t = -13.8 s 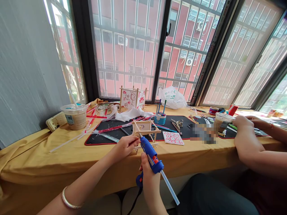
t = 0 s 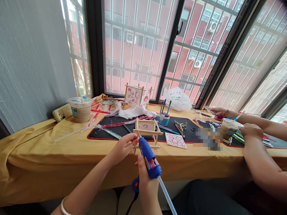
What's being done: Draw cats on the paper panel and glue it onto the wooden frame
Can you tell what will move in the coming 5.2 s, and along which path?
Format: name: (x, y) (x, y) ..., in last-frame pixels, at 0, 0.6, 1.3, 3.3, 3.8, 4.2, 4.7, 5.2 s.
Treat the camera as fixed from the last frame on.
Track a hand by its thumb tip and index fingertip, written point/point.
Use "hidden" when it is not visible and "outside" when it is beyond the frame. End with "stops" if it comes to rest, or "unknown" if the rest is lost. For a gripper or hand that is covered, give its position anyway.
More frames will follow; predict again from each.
blue hot glue gun: (149, 160) (152, 160) (151, 160) hidden (149, 166) (148, 168) (148, 171) (148, 172)
right hand: (140, 155)/(139, 156) (142, 154)/(138, 157) (142, 154)/(139, 163) unknown

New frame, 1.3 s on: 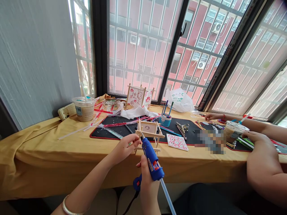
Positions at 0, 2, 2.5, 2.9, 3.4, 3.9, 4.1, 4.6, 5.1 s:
blue hot glue gun: (152, 161) hidden (150, 167) (149, 169) (148, 172) (149, 173) (148, 174) (149, 174) (155, 178)
wooden stick lantern frame: (149, 136) (149, 136) (150, 133) (150, 132) (149, 132) (149, 131) (149, 131) (148, 130) (145, 129)
left hand: (141, 141)/(139, 146) (140, 141)/(139, 146) (139, 140)/(140, 143) (138, 141)/(140, 143) (138, 141)/(139, 146) (136, 141)/(138, 146) stops

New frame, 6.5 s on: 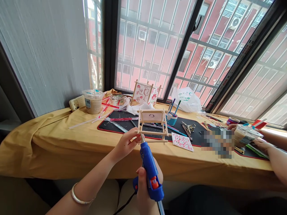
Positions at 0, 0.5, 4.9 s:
wooden stick lantern frame: (153, 125) (153, 125) (130, 125)
right hand: (140, 169)/(139, 170) (140, 167)/(138, 163) (181, 135)/(179, 137)

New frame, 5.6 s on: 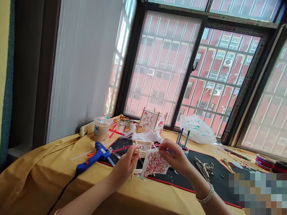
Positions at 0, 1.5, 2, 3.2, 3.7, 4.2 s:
wooden stick lantern frame: (143, 156) (140, 159) (140, 158) (139, 156) (140, 156) (149, 149)
paper panel with red cat drawings: (156, 163) (148, 168) (148, 168) (146, 164) (147, 166) (154, 156)
left hand: (138, 155)/(139, 149) (140, 159)/(143, 153) (141, 158)/(142, 154) (137, 152)/(137, 151) (141, 156)/(139, 153) (149, 144)/(148, 144)
right hand: (160, 151)/(159, 153) (153, 157)/(152, 158) (153, 157)/(151, 159) (156, 154)/(158, 154) (156, 155)/(155, 154) (163, 149)/(161, 150)

